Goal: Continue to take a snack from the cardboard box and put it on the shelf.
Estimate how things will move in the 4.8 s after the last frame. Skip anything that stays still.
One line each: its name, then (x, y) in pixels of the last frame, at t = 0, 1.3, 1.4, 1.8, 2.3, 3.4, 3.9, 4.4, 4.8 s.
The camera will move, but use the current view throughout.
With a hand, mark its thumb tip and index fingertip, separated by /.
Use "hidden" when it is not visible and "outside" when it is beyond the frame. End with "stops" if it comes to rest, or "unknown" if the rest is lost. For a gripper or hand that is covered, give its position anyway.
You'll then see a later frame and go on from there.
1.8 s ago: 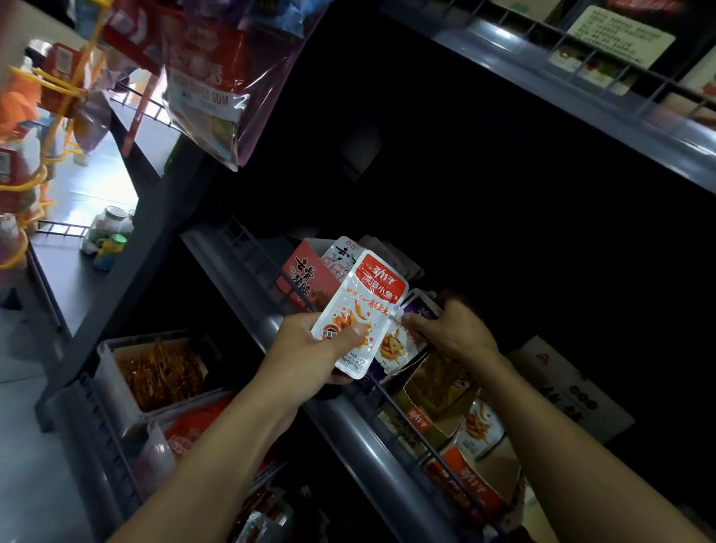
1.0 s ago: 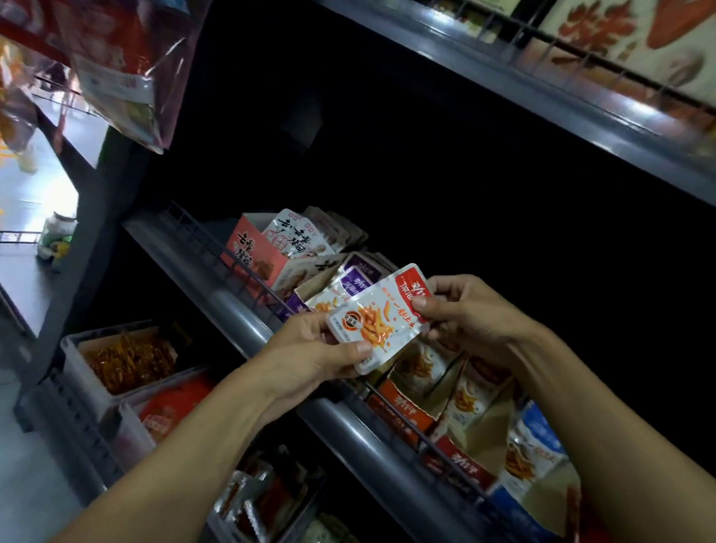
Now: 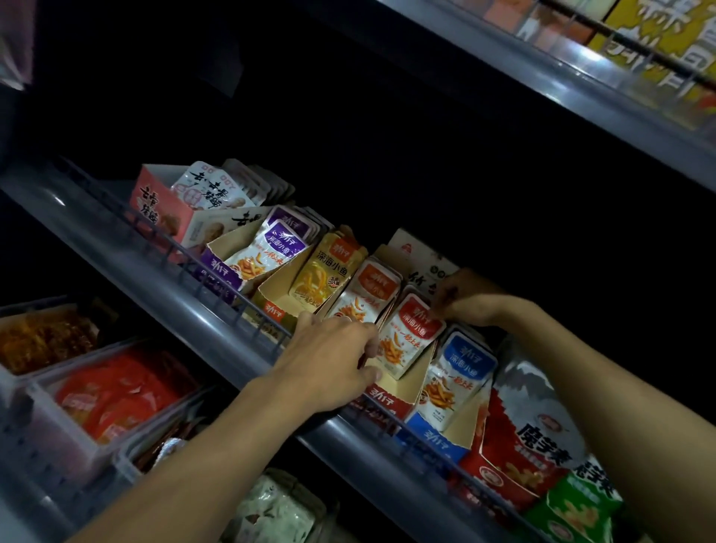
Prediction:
white snack packet with red top: (407, 334) (390, 343) stops
white snack packet with purple top: (265, 252) (265, 252) (265, 252) (255, 247) (251, 240) (257, 250) (246, 200) (256, 202) (258, 226)
left hand: (391, 361)/(382, 344) (264, 286)/(261, 263) (246, 277)/(242, 245) (243, 272)/(240, 236) (244, 272)/(238, 233) (244, 274)/(239, 240) (243, 224)/(224, 203) (241, 236)/(238, 231) (239, 267)/(233, 226)
right hand: (429, 312)/(431, 309) (310, 236)/(319, 232) (293, 233)/(303, 224) (273, 252)/(299, 226) (285, 221)/(288, 216) (275, 254)/(296, 235) (305, 183)/(307, 189) (315, 186)/(316, 191) (293, 199)/(300, 203)

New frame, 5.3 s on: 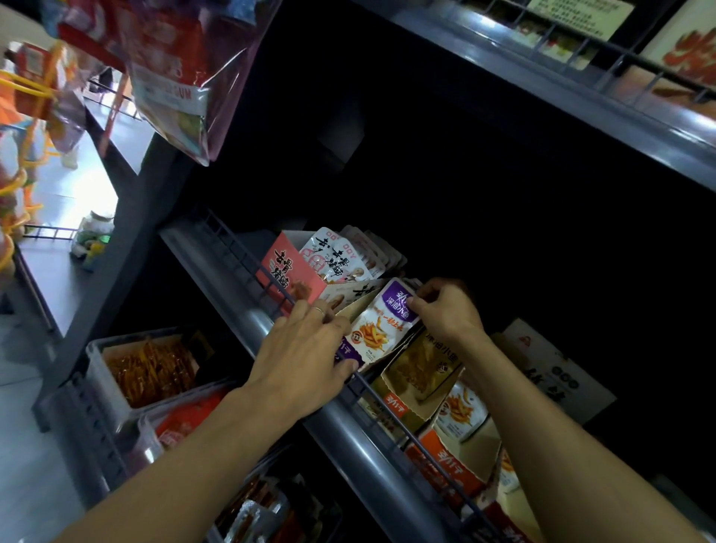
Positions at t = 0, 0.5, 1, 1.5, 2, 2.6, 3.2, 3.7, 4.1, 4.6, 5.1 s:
left hand: (364, 351)/(355, 305) (363, 351)/(356, 305) (363, 352)/(355, 307) (363, 351)/(355, 305) (355, 357)/(348, 315) outside unknown
right hand: (409, 294)/(416, 290) (407, 298)/(417, 284) (404, 296)/(415, 285) (402, 295)/(414, 288) (404, 299)/(414, 281) (20, 434)/(69, 395) unknown

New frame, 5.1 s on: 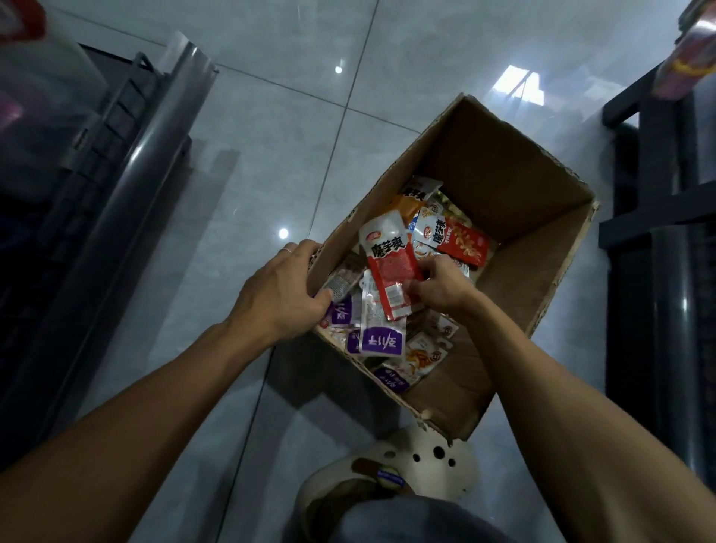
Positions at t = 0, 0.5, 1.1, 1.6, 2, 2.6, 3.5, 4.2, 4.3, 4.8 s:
red konjac snack packet: (390, 263) (487, 170) outside hidden hidden hidden hidden hidden hidden hidden
bunch of purple-topped white snack packets: (381, 319) (436, 260) (634, 322) hidden hidden hidden hidden hidden hidden hidden
left hand: (336, 287)/(321, 249) (401, 240)/(349, 166) outside unknown
right hand: (405, 280)/(403, 275) (489, 203)/(480, 197) outside unknown

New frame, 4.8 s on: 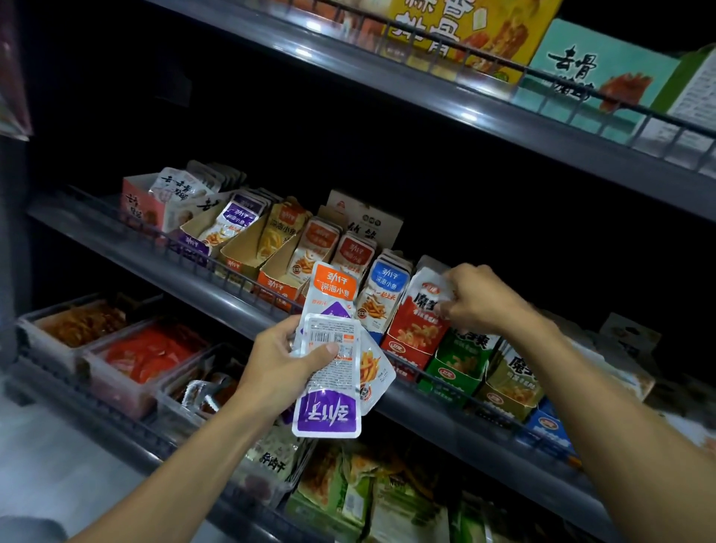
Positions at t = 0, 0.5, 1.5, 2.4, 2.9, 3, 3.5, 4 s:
bunch of purple-topped white snack packets: (329, 375) (325, 361) (279, 324) (282, 338) (257, 319) (251, 321) (229, 331) (252, 312)
white snack packet with orange top: (331, 296) (313, 281) (210, 284) (231, 271) (191, 266) (187, 265) (188, 268) (157, 260)
white snack packet with red top: (373, 369) (370, 350) (263, 341) hidden hidden hidden (227, 253) (198, 248)
left hand: (337, 346)/(331, 326) (335, 333)/(322, 309) (234, 315)/(225, 300) (250, 316)/(243, 296) (203, 287)/(205, 279) (212, 293)/(206, 282) (214, 315)/(204, 292) (159, 282)/(169, 270)
right hand: (430, 310)/(436, 294) (330, 358)/(358, 325) (339, 296)/(341, 273) (287, 326)/(298, 319) (286, 282)/(284, 284) (274, 280)/(273, 280) (235, 322)/(261, 277) (268, 311)/(283, 280)

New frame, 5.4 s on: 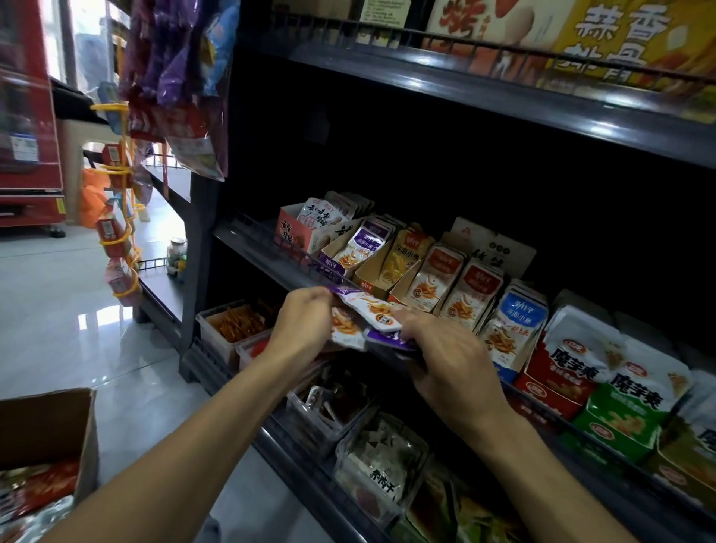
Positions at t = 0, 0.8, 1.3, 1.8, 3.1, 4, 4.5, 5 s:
bunch of purple-topped white snack packets: (374, 315) (390, 343) (381, 324) (392, 252) (361, 242) (353, 249) (358, 246) (361, 249)
white snack packet with orange top: (346, 328) (387, 387) (333, 354) (371, 274) (289, 234) (287, 236) (292, 241) (299, 249)
white snack packet with red top: hidden (365, 291) (353, 284) (354, 291) (270, 222) (272, 225) (274, 230) (285, 236)
left hand: (334, 284)/(344, 305) (379, 299)/(381, 321) (368, 293)/(366, 320) (374, 279)/(367, 264) (290, 242)/(278, 217) (292, 239)/(281, 220) (294, 245)/(285, 226) (301, 250)/(291, 232)
right hand: (395, 343)/(400, 325) (402, 329)/(415, 302) (393, 310)/(406, 276) (406, 251)/(404, 243) (361, 227)/(371, 211) (350, 243)/(361, 222) (355, 237)/(365, 215) (358, 239)/(376, 217)

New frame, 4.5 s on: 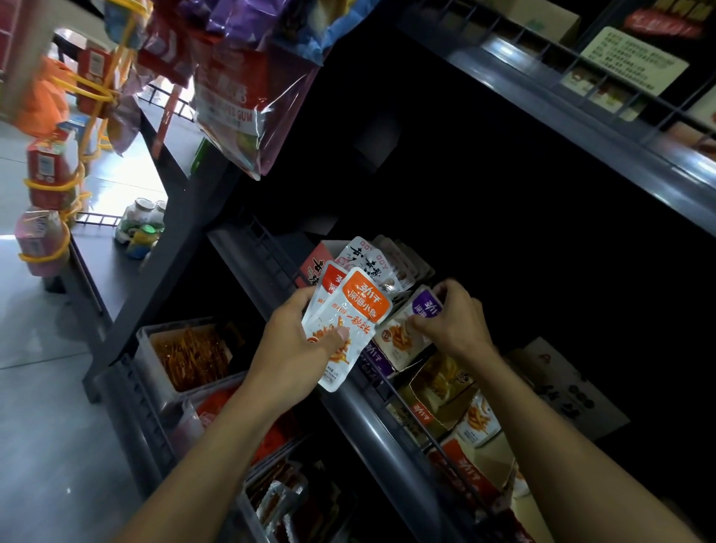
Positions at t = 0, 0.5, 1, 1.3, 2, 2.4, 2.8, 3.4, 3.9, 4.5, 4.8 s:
white snack packet with orange top: (350, 328) (354, 341) (365, 353) (393, 375) (550, 403) (524, 413) (491, 408) (517, 420) stops
white snack packet with red top: (323, 294) (334, 306) (347, 316) (369, 332) (429, 397) (443, 404) (444, 413) (480, 439) (572, 481) (543, 466) (538, 457)
left hand: (348, 329)/(340, 293) (353, 339)/(345, 303) (365, 352)/(360, 322) (391, 377)/(375, 342) (443, 408)/(444, 387) (454, 417)/(453, 393) (453, 424)/(456, 404) (487, 459)/(488, 432) (551, 509)/(538, 489) (554, 528)/(521, 492) (552, 525)/(520, 490)
right hand: (410, 319)/(429, 293) (411, 321)/(438, 296) (421, 316)/(445, 295) (420, 334)/(429, 320) (590, 402)/(589, 395) (550, 398)/(563, 397) (517, 393)/(516, 390) (528, 383)/(526, 395) (629, 479)/(630, 477) (571, 448)/(583, 453) (564, 446)/(575, 445)

